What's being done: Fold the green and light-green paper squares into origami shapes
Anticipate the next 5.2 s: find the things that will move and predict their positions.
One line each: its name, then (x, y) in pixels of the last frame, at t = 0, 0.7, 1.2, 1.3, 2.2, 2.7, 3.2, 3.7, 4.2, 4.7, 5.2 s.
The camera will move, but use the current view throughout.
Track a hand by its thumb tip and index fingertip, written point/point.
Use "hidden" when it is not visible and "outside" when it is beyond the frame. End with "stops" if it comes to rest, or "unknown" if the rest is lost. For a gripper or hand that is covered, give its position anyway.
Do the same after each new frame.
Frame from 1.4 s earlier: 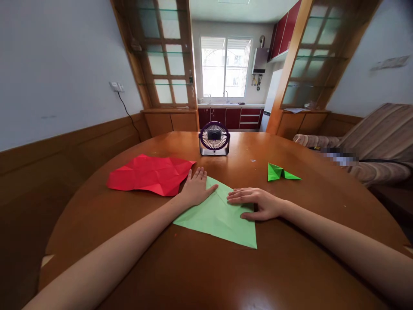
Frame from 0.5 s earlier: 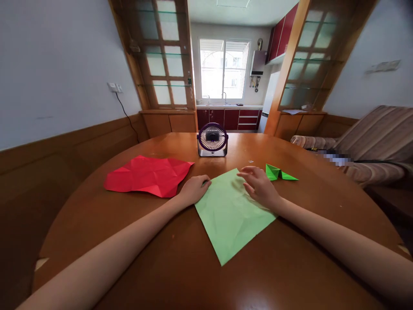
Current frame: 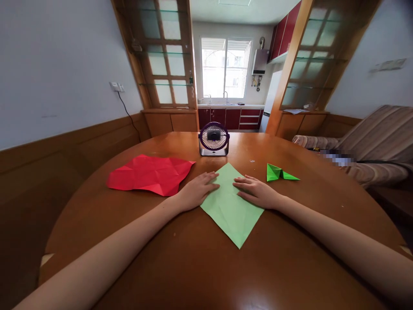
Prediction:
light-green paper square: (231, 202) (229, 190) (226, 185) (226, 185) (226, 182) stops
left hand: (211, 189)/(220, 186) (216, 207)/(214, 182) (218, 207)/(219, 191) (218, 209)/(220, 193) (219, 201)/(217, 204) (217, 199)/(211, 199) (215, 203)/(208, 198) (206, 208)/(203, 202) (215, 199)/(211, 191) (229, 224)/(235, 196) (229, 222)/(235, 196)
right hand: (239, 194)/(232, 185) (244, 200)/(233, 192) (245, 216)/(229, 202) (246, 213)/(231, 206) (248, 192)/(251, 199) (244, 180)/(255, 187) (239, 181)/(250, 185) (238, 182)/(248, 185) (238, 182)/(246, 185) (241, 180)/(241, 176) (241, 179)/(238, 180)

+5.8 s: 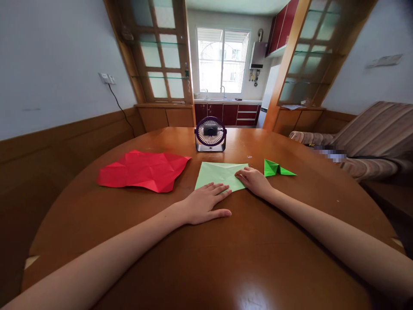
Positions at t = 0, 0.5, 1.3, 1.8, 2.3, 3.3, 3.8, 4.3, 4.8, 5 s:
left hand: (231, 215)/(233, 193) (226, 214)/(230, 193) (207, 193)/(197, 206) (199, 199)/(197, 207) (196, 203)/(202, 201) (202, 200)/(197, 201) (202, 204)/(205, 208) (209, 209)/(213, 203) (214, 208)/(215, 201) (218, 210)/(217, 201)

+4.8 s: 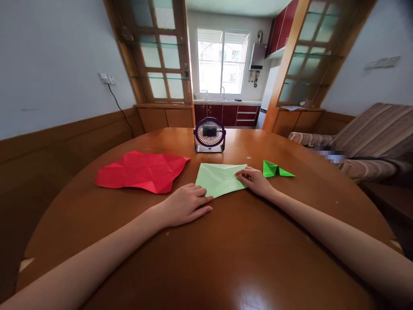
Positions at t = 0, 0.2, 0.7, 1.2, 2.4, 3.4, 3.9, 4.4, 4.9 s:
left hand: (212, 209)/(214, 202) (216, 211)/(216, 202) (226, 211)/(228, 198) (210, 202)/(193, 212) (228, 220)/(230, 195) (209, 192)/(195, 209) (204, 191)/(207, 186) (208, 206)/(211, 189) (216, 203)/(209, 206)
right hand: (238, 176)/(235, 177) (237, 177)/(236, 179) (239, 174)/(237, 176) (238, 178)/(236, 179) (237, 177)/(235, 180) (238, 176)/(235, 177) (249, 168)/(238, 181) (240, 205)/(236, 195) (238, 194)/(232, 190)

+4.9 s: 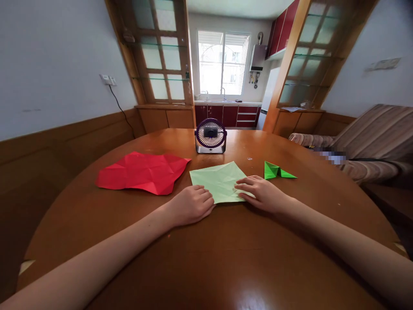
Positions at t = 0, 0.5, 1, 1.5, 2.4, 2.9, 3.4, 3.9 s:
light-green paper square: (221, 183) (220, 196) (220, 198) (220, 198) (217, 206) (223, 202) stops
left hand: (217, 205)/(210, 208) (217, 200)/(220, 197) (211, 202)/(212, 191) (213, 204)/(213, 194) (207, 199)/(213, 185) (214, 203)/(210, 188) (223, 193)/(225, 183) (220, 189)/(220, 179)
right hand: (240, 196)/(233, 191) (237, 208)/(229, 192) (234, 188)/(228, 171) (230, 179)/(230, 175) (215, 172)/(209, 166) (238, 182)/(241, 182) (239, 180)/(241, 179) (243, 181)/(243, 179)

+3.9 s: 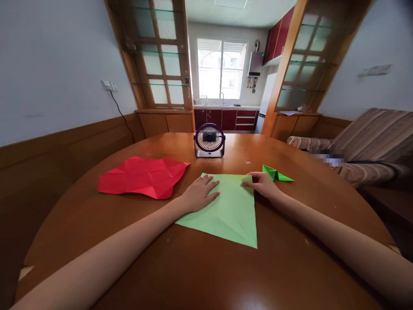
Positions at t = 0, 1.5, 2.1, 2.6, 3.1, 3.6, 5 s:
light-green paper square: (223, 208) (221, 213) (223, 210) (221, 214) stops
left hand: (219, 193)/(219, 182) (219, 191)/(219, 178) (212, 187)/(210, 178) (212, 186)/(211, 174) (213, 187)/(213, 176) (213, 187)/(214, 176) (220, 195)/(226, 186)
right hand: (242, 185)/(242, 183) (241, 215)/(227, 192) (244, 182)/(236, 177) (243, 200)/(229, 189) (241, 208)/(226, 200) (239, 215)/(224, 205) (240, 220)/(224, 209)

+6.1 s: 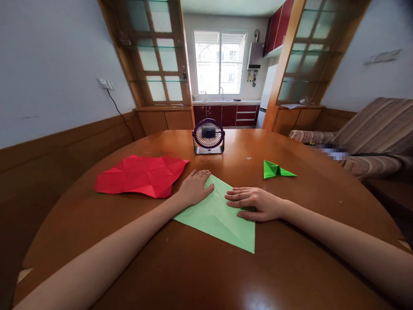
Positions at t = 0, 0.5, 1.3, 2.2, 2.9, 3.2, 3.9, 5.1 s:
light-green paper square: (219, 213) (220, 213) (219, 213) (235, 208) (225, 186) (225, 185) (223, 183) (226, 180)
left hand: (214, 184)/(212, 173) (214, 185)/(215, 174) (212, 180)/(217, 175) (212, 179)/(211, 183) (200, 190)/(201, 188) (206, 204)/(212, 198) (205, 199)/(205, 200) (208, 196)/(202, 202)
right hand: (241, 218)/(225, 207) (241, 218)/(225, 207) (241, 219)/(225, 206) (249, 174)/(251, 161) (239, 202)/(229, 195) (241, 202)/(229, 194) (253, 214)/(233, 191) (245, 183)/(260, 187)

